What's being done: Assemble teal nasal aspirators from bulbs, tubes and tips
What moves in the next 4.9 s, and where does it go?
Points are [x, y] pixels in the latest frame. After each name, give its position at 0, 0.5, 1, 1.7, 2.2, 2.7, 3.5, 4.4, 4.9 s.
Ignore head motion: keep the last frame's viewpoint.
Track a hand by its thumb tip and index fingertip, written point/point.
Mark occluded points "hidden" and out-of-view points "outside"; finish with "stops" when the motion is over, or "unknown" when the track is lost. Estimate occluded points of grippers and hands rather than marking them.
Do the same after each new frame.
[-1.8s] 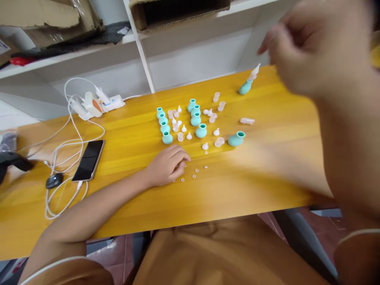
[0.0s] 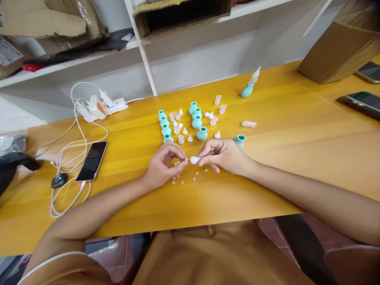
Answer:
white cone tip: [195, 160] [193, 164] [193, 170] [194, 172] [194, 174] [194, 171] [195, 170] [196, 158] [199, 156]
left hand: [189, 162]/[181, 160] [190, 168]/[180, 164] [194, 179]/[184, 168] [194, 181]/[185, 171] [195, 182]/[186, 173] [195, 179]/[185, 172] [193, 173]/[186, 169] [183, 158]/[183, 170] [187, 163]/[187, 170]
right hand: [196, 163]/[202, 159] [194, 168]/[202, 164] [195, 175]/[200, 170] [196, 178]/[200, 173] [196, 178]/[200, 173] [196, 177]/[199, 171] [197, 177]/[200, 170] [200, 161]/[202, 160] [227, 135]/[219, 137]

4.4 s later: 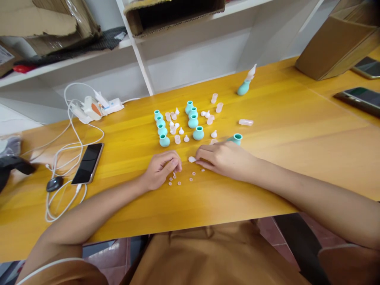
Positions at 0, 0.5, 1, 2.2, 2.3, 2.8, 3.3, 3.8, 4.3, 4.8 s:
clear plastic tube: [214, 142] [214, 142] hidden [183, 161] [185, 161] stops
small clear ring: [194, 173] [194, 173] [194, 173] [192, 168] [191, 164] [191, 161] [189, 161] hidden hidden hidden
left hand: [179, 160]/[179, 171] [183, 164]/[183, 171] [185, 168]/[188, 170] [184, 161]/[185, 154] [186, 163]/[185, 155] [188, 166]/[183, 159] [187, 166]/[181, 158] [189, 167]/[181, 159] [189, 169]/[182, 160] [187, 165]/[182, 158]
right hand: [197, 161]/[199, 160] [223, 135]/[215, 137] unknown

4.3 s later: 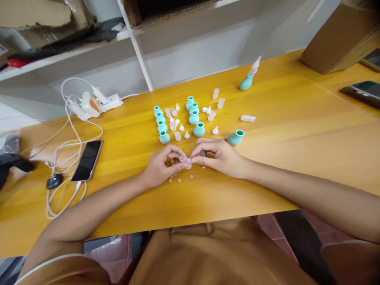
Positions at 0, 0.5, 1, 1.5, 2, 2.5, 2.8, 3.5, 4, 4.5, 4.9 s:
teal bulb: [236, 138] [236, 138] [236, 138] [229, 140] [224, 146] [211, 153] [213, 148] [210, 153] [210, 157] [210, 164] [210, 164]
left hand: [190, 166]/[182, 157] [187, 162]/[182, 155] [186, 160]/[184, 153] [184, 160]/[184, 156] [185, 162]/[186, 157] [188, 165]/[187, 155] [185, 162]/[188, 158] [185, 159]/[187, 155] [186, 162]/[187, 157] [187, 166]/[184, 160] [186, 165]/[180, 161]
right hand: [190, 162]/[190, 161] [208, 133]/[204, 140] [228, 115]/[220, 113] [223, 148]/[220, 140] [208, 161]/[215, 146] [198, 161]/[201, 155] [200, 156]/[203, 151] [196, 159]/[198, 155] [198, 162]/[198, 159] [197, 166]/[197, 163] [195, 166]/[199, 163]

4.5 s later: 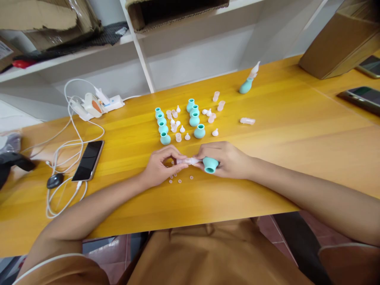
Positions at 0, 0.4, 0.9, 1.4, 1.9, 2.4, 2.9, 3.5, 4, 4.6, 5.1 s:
teal bulb: [210, 165] [211, 165] [210, 165] [209, 170] [211, 161] [210, 150] [202, 148] [201, 152] [200, 155] [198, 162] [202, 168]
white cone tip: [194, 161] [193, 160] [192, 160] [192, 166] [190, 159] [179, 152] [171, 150] [176, 155] [176, 158] [178, 162] [180, 168]
clear plastic tube: [183, 162] [182, 161] [182, 160] [183, 166] [182, 159] [177, 160] [182, 150] [185, 153] [185, 156] [186, 160] [189, 169]
left hand: [188, 167]/[185, 161] [186, 166]/[181, 162] [188, 166]/[180, 163] [190, 172]/[186, 168] [186, 164]/[188, 157] [181, 157]/[175, 151] [179, 153]/[175, 148] [184, 160]/[178, 153] [185, 161]/[180, 157] [187, 166]/[180, 162] [189, 176]/[182, 170]
right hand: [197, 167]/[198, 164] [195, 167]/[199, 164] [194, 167]/[200, 164] [197, 171]/[198, 169] [197, 163]/[193, 156] [208, 160]/[199, 142] [200, 157]/[198, 145] [199, 160]/[195, 149] [196, 163]/[195, 151] [194, 165]/[200, 157] [199, 174]/[196, 165]

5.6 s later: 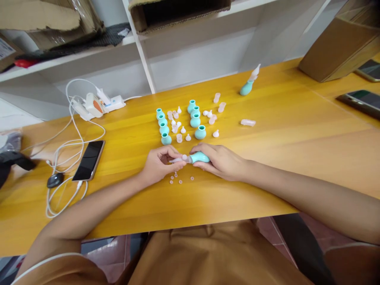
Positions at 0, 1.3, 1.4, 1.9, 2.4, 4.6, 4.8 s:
teal bulb: [199, 158] [293, 24] [308, 10] [263, 83] [259, 84] [256, 86] [256, 86]
white cone tip: [177, 160] outside outside [274, 66] [266, 67] stops
clear plastic tube: [186, 159] outside outside [270, 73] [264, 74] stops
left hand: [186, 164]/[178, 162] [181, 158]/[179, 153] [181, 157]/[180, 154] [180, 156]/[181, 160] [182, 159]/[183, 165] [174, 160]/[181, 162] [169, 157]/[174, 156]
right hand: [194, 165]/[192, 155] [291, 18]/[288, 22] [301, 8]/[311, 9] [260, 84]/[264, 86] [252, 92]/[259, 90] [221, 140]/[225, 138] [222, 139]/[223, 137]

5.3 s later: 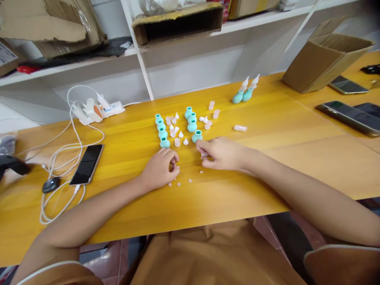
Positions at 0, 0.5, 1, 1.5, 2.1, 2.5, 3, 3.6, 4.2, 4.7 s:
white cone tip: [204, 152] [197, 160] [197, 159] [189, 159] [188, 165] [187, 166] [188, 166] [187, 164] [189, 155] [190, 154]
small clear ring: hidden hidden [180, 169] [183, 161] [183, 166] [183, 166] [184, 166] hidden hidden hidden
left hand: [174, 167]/[176, 164] [176, 165]/[178, 163] [177, 168]/[178, 168] [182, 161]/[181, 161] [184, 165]/[181, 165] [184, 165]/[181, 165] [184, 166]/[183, 166] [182, 165]/[184, 165] [180, 163]/[190, 152] [180, 163]/[190, 153]
right hand: [203, 161]/[202, 155] [198, 166]/[196, 161] [198, 166]/[197, 161] [191, 163]/[188, 155] [188, 170]/[185, 162] [188, 169]/[187, 163] [189, 169]/[187, 164] [188, 170]/[186, 164] [188, 159]/[187, 156] [188, 158]/[188, 155]

